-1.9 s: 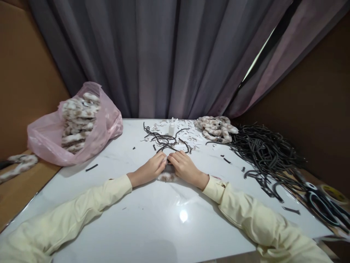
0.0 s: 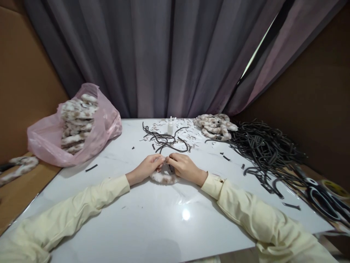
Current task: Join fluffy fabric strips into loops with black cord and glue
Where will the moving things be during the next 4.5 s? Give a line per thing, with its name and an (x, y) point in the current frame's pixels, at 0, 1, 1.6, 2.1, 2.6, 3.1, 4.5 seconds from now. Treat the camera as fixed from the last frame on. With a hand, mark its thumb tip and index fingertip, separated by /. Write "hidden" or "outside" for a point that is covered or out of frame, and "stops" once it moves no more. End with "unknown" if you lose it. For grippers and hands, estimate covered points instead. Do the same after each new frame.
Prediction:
white and brown fluffy fabric strip: (164, 178) (162, 176) (166, 182) (167, 184) (166, 185) (163, 168) (173, 161)
left hand: (168, 158)/(162, 165) (167, 158)/(159, 161) (166, 161)/(165, 167) (166, 162)/(166, 168) (166, 164)/(168, 168) (170, 163)/(158, 172) (165, 171)/(162, 176)
right hand: (174, 162)/(167, 164) (171, 163)/(165, 156) (175, 162)/(171, 167) (168, 160)/(169, 159) (167, 162)/(172, 164) (179, 169)/(168, 160) (176, 173)/(172, 177)

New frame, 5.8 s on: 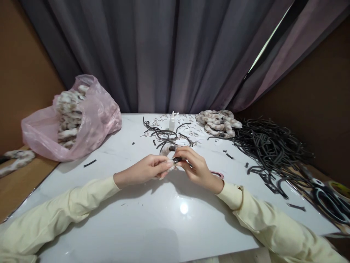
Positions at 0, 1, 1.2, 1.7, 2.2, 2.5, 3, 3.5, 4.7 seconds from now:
white and brown fluffy fabric strip: (167, 153) (162, 181) (163, 181) (161, 182) (160, 184) (160, 184) (159, 186) (159, 185) (166, 173)
black cord: (177, 159) (174, 170) (174, 170) hidden hidden hidden hidden hidden hidden
left hand: (175, 163)/(166, 176) (178, 163)/(182, 183) (177, 166)/(179, 180) (176, 164)/(177, 169) (175, 164)/(173, 169) (173, 164)/(173, 169) (177, 167)/(164, 171) (176, 167)/(167, 172) (174, 165)/(165, 175)
right hand: (178, 162)/(174, 159) (178, 174)/(171, 168) (175, 172)/(172, 163) (178, 168)/(174, 168) (177, 166)/(168, 164) (176, 165)/(166, 161) (175, 167)/(165, 158) (176, 167)/(171, 163) (179, 167)/(172, 171)

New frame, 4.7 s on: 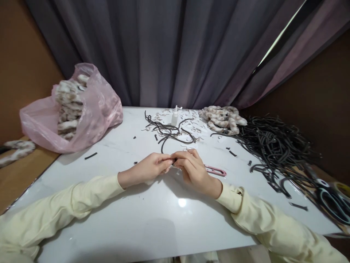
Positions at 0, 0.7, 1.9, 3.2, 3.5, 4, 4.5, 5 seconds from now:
white and brown fluffy fabric strip: (168, 168) (173, 165) (169, 160) (170, 163) (168, 162) (160, 154) (161, 165) (160, 156)
black cord: hidden hidden (174, 156) (174, 159) (172, 159) (177, 162) (174, 162) (172, 164)
left hand: (177, 160)/(168, 170) (172, 164)/(177, 147) (175, 157)/(173, 164) (172, 162)/(167, 174) (171, 170)/(167, 179) (170, 172)/(168, 177) (174, 165)/(174, 178) (173, 166)/(162, 174)
right hand: (182, 162)/(175, 167) (181, 160)/(176, 165) (180, 159)/(173, 158) (180, 162)/(179, 161) (175, 163)/(177, 162) (179, 165)/(172, 166) (183, 164)/(170, 161) (180, 166)/(169, 164)

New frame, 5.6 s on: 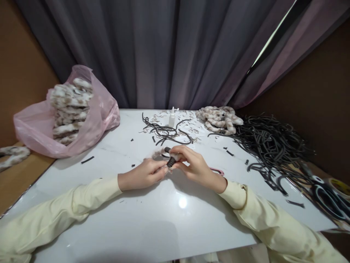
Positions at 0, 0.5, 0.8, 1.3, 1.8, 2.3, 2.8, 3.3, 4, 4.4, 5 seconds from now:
white and brown fluffy fabric strip: (160, 156) (161, 159) (161, 159) (161, 160) (160, 160) (159, 177) (159, 178) (159, 177) (161, 176) (160, 173) (158, 170)
black cord: (171, 162) (171, 166) (171, 165) (170, 166) (170, 165) (170, 167) (170, 170) (171, 169) (172, 168) (185, 161) (181, 159)
small white glue bottle: (172, 120) (172, 120) (172, 120) (172, 120) (172, 120) (172, 120) (172, 120) (172, 120) (172, 120) (172, 120) (182, 111)
left hand: (168, 170)/(161, 177) (171, 170)/(164, 181) (171, 169)/(168, 178) (170, 171)/(165, 182) (170, 170)/(163, 183) (173, 162)/(175, 177) (173, 164)/(170, 178) (172, 162)/(168, 174) (172, 162)/(169, 172) (172, 158)/(171, 167) (168, 154)/(168, 164)
right hand: (173, 164)/(170, 155) (174, 167)/(169, 164) (173, 167)/(168, 161) (173, 168)/(171, 161) (174, 167)/(169, 163) (174, 170)/(170, 162) (173, 168)/(170, 157) (173, 171)/(169, 172) (178, 175)/(177, 177) (175, 133)/(180, 131) (178, 116)/(179, 120)

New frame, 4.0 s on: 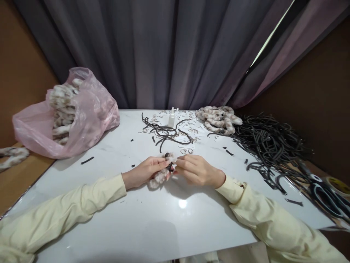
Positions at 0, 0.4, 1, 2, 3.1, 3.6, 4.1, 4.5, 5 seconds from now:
white and brown fluffy fabric strip: (161, 175) (160, 173) (158, 169) (155, 150) stops
black cord: (172, 168) (185, 160) (181, 159) stops
small white glue bottle: (172, 120) (172, 120) (181, 111) (184, 131) stops
left hand: (172, 161)/(169, 172) (171, 157)/(170, 167) (168, 153)/(168, 164) (162, 137)/(161, 147) stops
right hand: (178, 175)/(177, 176) (175, 133)/(180, 131) (177, 116)/(178, 120) (174, 131)/(181, 133) (173, 133)/(180, 135) stops

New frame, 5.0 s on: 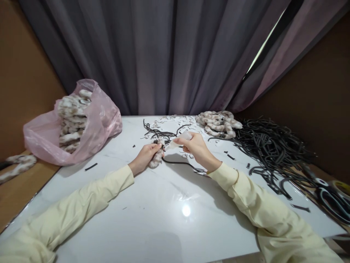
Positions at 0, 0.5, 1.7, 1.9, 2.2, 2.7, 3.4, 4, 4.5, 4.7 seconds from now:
small white glue bottle: (183, 137) (182, 137) (183, 137) (183, 137) (183, 137) (191, 130) (175, 118) (173, 123) stops
left hand: (164, 144)/(163, 153) (164, 144)/(163, 153) (165, 144)/(163, 154) (165, 144)/(163, 153) (165, 144)/(164, 153) (165, 144)/(163, 152) (165, 143)/(165, 151) (165, 144)/(164, 152) (167, 147)/(164, 153) (171, 152)/(166, 157)
right hand: (175, 139)/(179, 141) (175, 140)/(179, 141) (175, 139)/(180, 140) (175, 140)/(179, 141) (175, 140)/(180, 141) (194, 124)/(198, 126) (171, 121)/(172, 119) (169, 123)/(168, 123) (194, 149)/(198, 151) (211, 172)/(208, 173)

